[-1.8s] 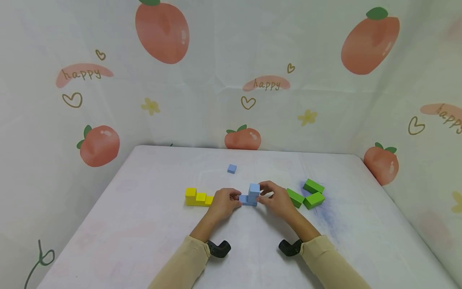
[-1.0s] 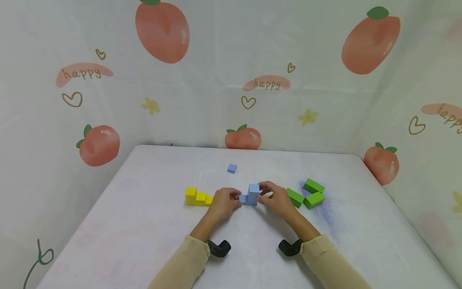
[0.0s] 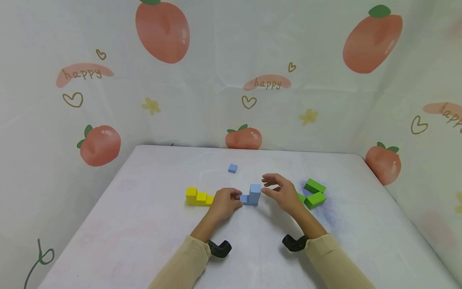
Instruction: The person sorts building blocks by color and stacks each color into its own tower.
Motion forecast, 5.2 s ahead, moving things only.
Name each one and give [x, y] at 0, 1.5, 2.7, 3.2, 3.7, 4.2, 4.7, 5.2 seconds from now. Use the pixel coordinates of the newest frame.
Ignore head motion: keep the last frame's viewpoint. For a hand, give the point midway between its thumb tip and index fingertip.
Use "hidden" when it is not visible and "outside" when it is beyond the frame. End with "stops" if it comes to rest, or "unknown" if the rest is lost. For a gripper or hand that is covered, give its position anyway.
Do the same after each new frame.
right hand: [261, 184] [251, 158] [239, 158] [233, 155] [232, 160] [233, 167] stops

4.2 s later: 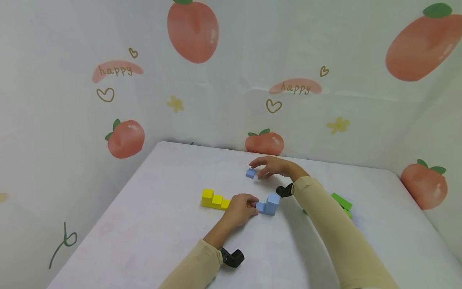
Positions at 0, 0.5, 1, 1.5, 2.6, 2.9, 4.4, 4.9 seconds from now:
small flat blue block: [250, 173] [250, 173] [251, 174] [251, 175] [255, 176] [258, 172] [276, 189] [277, 194]
right hand: [252, 171] [251, 173] [252, 173] [251, 175] [255, 176] [258, 173] [277, 190] [277, 195]

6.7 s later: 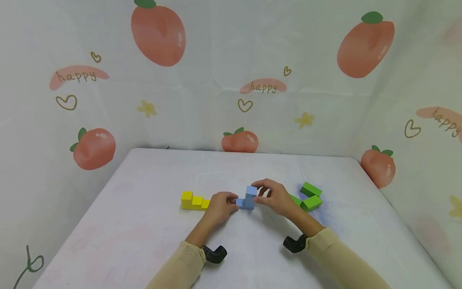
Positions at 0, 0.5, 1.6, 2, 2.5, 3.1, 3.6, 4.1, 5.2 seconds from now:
right hand: [251, 194] [251, 194] [252, 192] [252, 192] [251, 192] [257, 193] [271, 199] [287, 204] [292, 201]

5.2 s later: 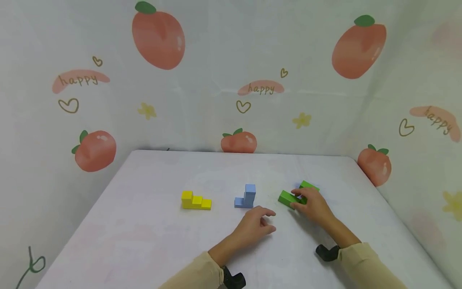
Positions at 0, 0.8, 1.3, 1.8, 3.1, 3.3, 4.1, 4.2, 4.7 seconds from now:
left hand: [274, 223] [282, 202] stops
right hand: [290, 200] [289, 200] [290, 203] [290, 203] [289, 203] [289, 203] [291, 202] [293, 201] [303, 200]

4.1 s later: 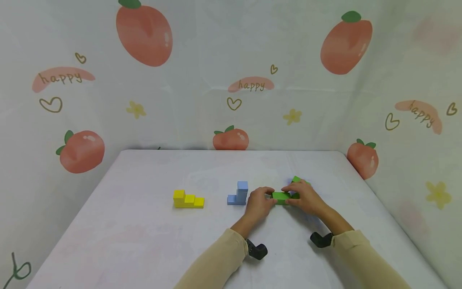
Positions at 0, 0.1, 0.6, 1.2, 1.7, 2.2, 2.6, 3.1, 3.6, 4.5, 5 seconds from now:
right hand: [282, 197] [284, 197] [295, 195] [301, 196] [305, 198] [309, 198] [309, 196] [306, 192] [301, 191] [293, 192] [293, 191]

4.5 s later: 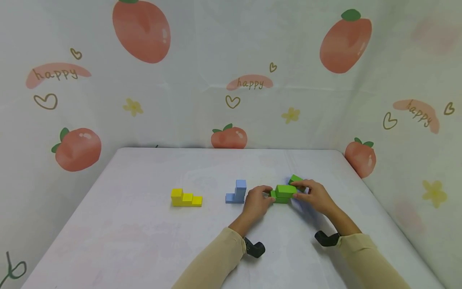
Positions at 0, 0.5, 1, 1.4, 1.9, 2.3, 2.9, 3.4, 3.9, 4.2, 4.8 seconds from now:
green rectangular block: [297, 179] [297, 179] [297, 179] [297, 179] [297, 179] [298, 182] [299, 178] [293, 178] [290, 182] [288, 184] [287, 185]
right hand: [291, 191] [291, 190] [297, 183] [299, 180] [297, 180] [297, 181] [298, 177] [293, 177] [288, 181] [286, 183] [285, 184]

